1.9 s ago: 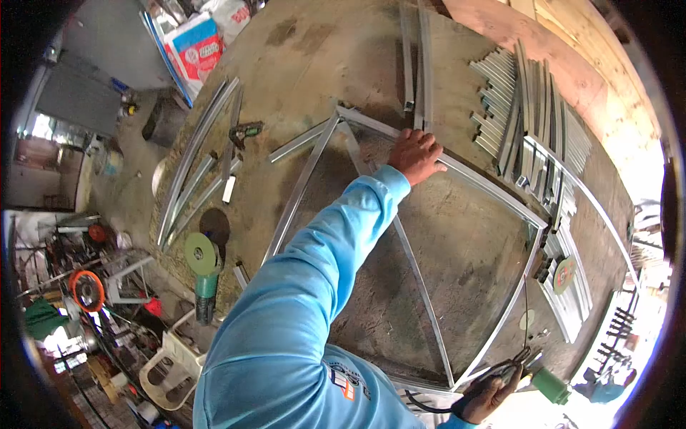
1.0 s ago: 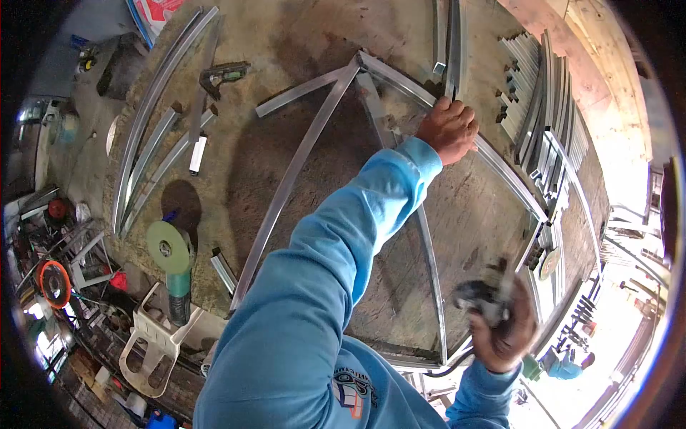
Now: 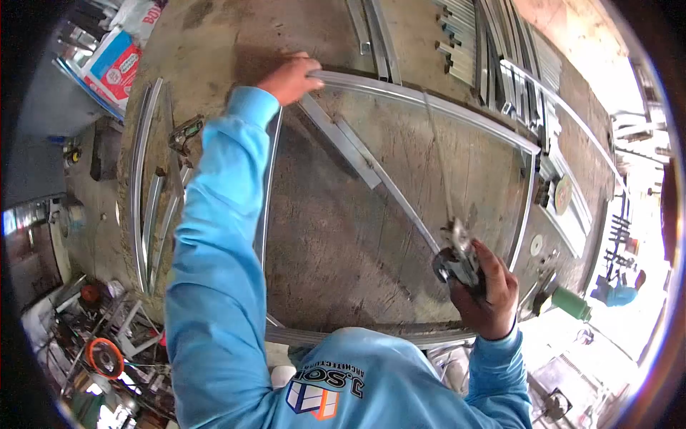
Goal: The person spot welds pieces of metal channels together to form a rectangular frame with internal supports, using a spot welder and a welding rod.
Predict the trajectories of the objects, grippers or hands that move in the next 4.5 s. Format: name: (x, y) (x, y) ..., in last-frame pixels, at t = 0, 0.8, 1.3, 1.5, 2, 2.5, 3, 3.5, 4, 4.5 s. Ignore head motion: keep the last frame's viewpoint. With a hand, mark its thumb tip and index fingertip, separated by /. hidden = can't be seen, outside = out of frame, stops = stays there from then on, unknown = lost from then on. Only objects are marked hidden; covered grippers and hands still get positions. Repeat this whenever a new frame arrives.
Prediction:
welding electrode holder with rod: (461, 263) (395, 217) (390, 211) (391, 209) (380, 204) (371, 201) (370, 200) (365, 200) (354, 205) (362, 211)
right hand: (453, 285)/(475, 240) (414, 249)/(407, 205) (404, 242)/(402, 198) (403, 237)/(402, 194) (392, 231)/(389, 194) (384, 228)/(380, 191) (382, 228)/(379, 190) (382, 228)/(373, 194) (383, 232)/(364, 206) (381, 238)/(372, 205)

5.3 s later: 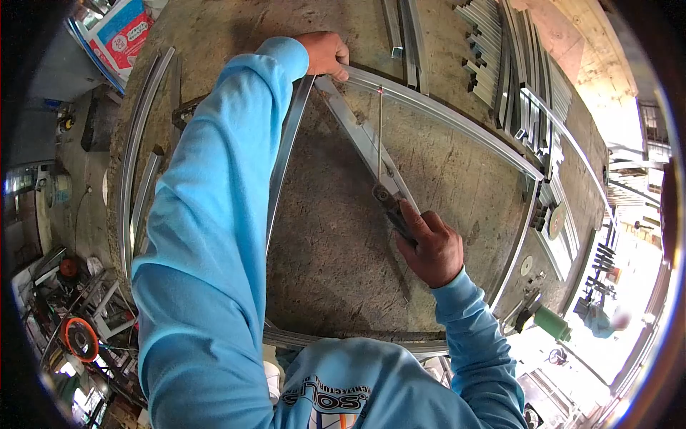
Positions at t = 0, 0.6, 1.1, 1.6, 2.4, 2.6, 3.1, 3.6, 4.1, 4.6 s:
welding electrode holder with rod: (393, 211) (390, 217) (402, 229) (437, 245) (552, 377) (540, 348) (513, 313) (509, 319) (504, 324) (502, 319)
left hand: (342, 80)/(340, 70) (343, 74)/(343, 68) (342, 80)/(340, 71) (341, 80)/(336, 71) (347, 86)/(350, 57) (485, 188)/(493, 170) unknown
right hand: (402, 237)/(405, 204) (401, 240)/(402, 210) (406, 256)/(413, 218) (430, 270)/(446, 228) (536, 366)/(547, 356) (520, 343)/(533, 333) (511, 303)/(515, 295) (507, 310)/(514, 305) (505, 318)/(505, 310) (515, 335)/(522, 331)

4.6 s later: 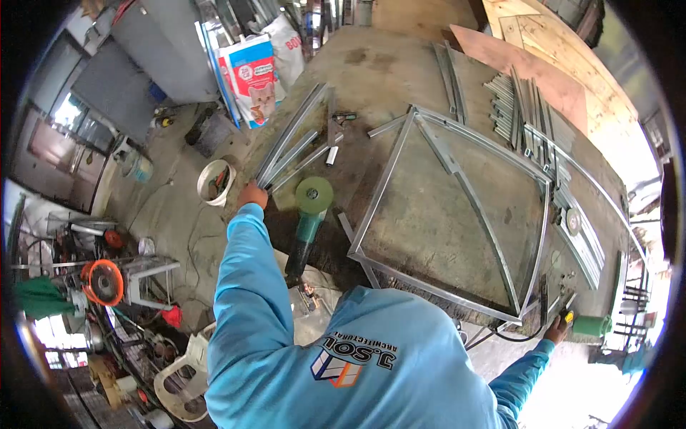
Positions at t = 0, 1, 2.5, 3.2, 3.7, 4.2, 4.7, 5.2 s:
long metal channel: (289, 134) (375, 173) (386, 176) (386, 184) (384, 188) (390, 174) (403, 153) (399, 155)
left hand: (261, 187)/(253, 179) (358, 217)/(363, 216) (370, 227)/(360, 221) (368, 231)/(356, 228) (355, 249)/(344, 252) (361, 236)/(351, 229) (404, 150)/(395, 142) (404, 148)/(397, 148)
right hand: (557, 315)/(563, 315) (462, 280)/(471, 277) stops

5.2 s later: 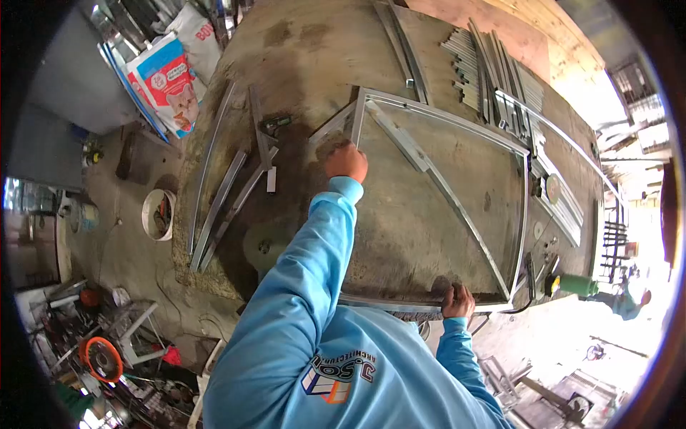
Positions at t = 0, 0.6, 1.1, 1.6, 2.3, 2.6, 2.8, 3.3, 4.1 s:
long metal channel: (352, 150) (350, 158) (351, 156) (346, 203) (344, 211) (340, 204) (332, 230) (304, 164) (345, 196)
left hand: (360, 153)/(350, 154) (356, 152)/(349, 155) (357, 152)/(347, 150) (342, 250)/(328, 251) (337, 278)/(320, 282) (337, 277)/(324, 275) (325, 288)/(315, 287) (311, 288)/(317, 269) (343, 234)/(332, 225)
right hand: (454, 289)/(457, 286) (456, 291)/(459, 288) (456, 291)/(459, 288) (454, 289)/(458, 284) (452, 286)/(456, 284) (450, 284)/(456, 279) (423, 277)/(438, 259) (340, 244)/(367, 229) (431, 284)/(440, 280)

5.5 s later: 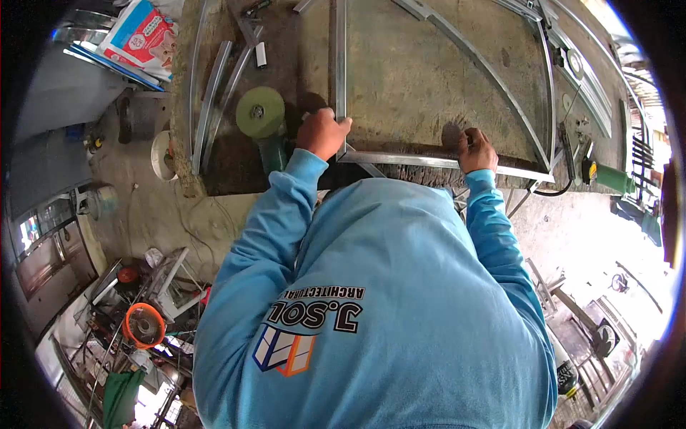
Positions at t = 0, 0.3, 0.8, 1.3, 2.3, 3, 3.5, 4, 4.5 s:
left hand: (349, 124)/(331, 127) (346, 121)/(329, 127) (343, 173)/(333, 156) (336, 168)/(335, 155) (327, 172)/(332, 157) (342, 143)/(330, 156) (343, 144)/(336, 152) (344, 131)/(323, 143) (345, 114)/(328, 128)
right hand: (463, 135)/(469, 134) (461, 135)/(466, 133) (363, 160)/(356, 155) (365, 170)/(357, 160) (373, 168)/(370, 166) (369, 166)/(350, 150) (368, 167)/(351, 152) (447, 142)/(437, 124) (567, 197)/(567, 184)

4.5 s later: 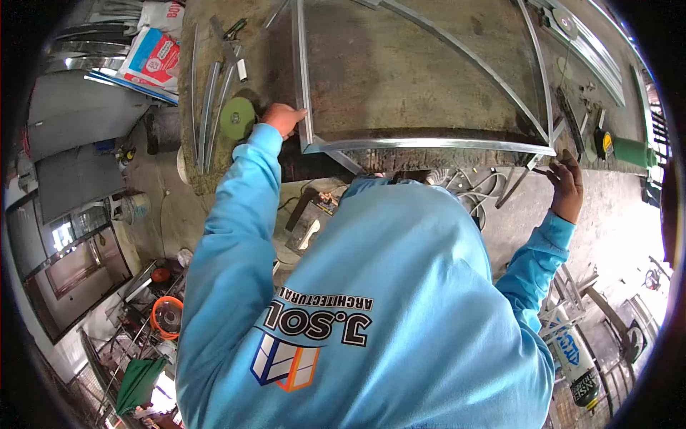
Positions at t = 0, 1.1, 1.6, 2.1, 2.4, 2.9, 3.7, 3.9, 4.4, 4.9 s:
welding electrode holder with rod: (568, 116) (568, 116) (568, 116) (590, 150) (595, 239) (528, 313) (358, 269) (347, 258) (337, 245) (314, 248)
long metal channel: (302, 59) (300, 67) (294, 54) (288, 58) (301, 53) (300, 55) (296, 63) (292, 68) (290, 64) (295, 65)
left hand: (308, 109)/(296, 123) (299, 149)/(301, 147) (292, 141)/(294, 146) (288, 131)/(292, 139) (304, 105)/(291, 114) (311, 98)/(297, 98) (311, 99)/(297, 98) (309, 102)/(295, 101) (303, 103)/(292, 108) (307, 100)/(294, 106)
right hand: (564, 167)/(564, 151) (587, 152)/(585, 143) (576, 139)/(581, 137) (584, 159)/(592, 156) (578, 241)/(583, 238) (512, 325)/(532, 310) (385, 292)/(398, 266) (375, 278)/(386, 248) (370, 266)/(372, 235) (348, 266)/(340, 237)

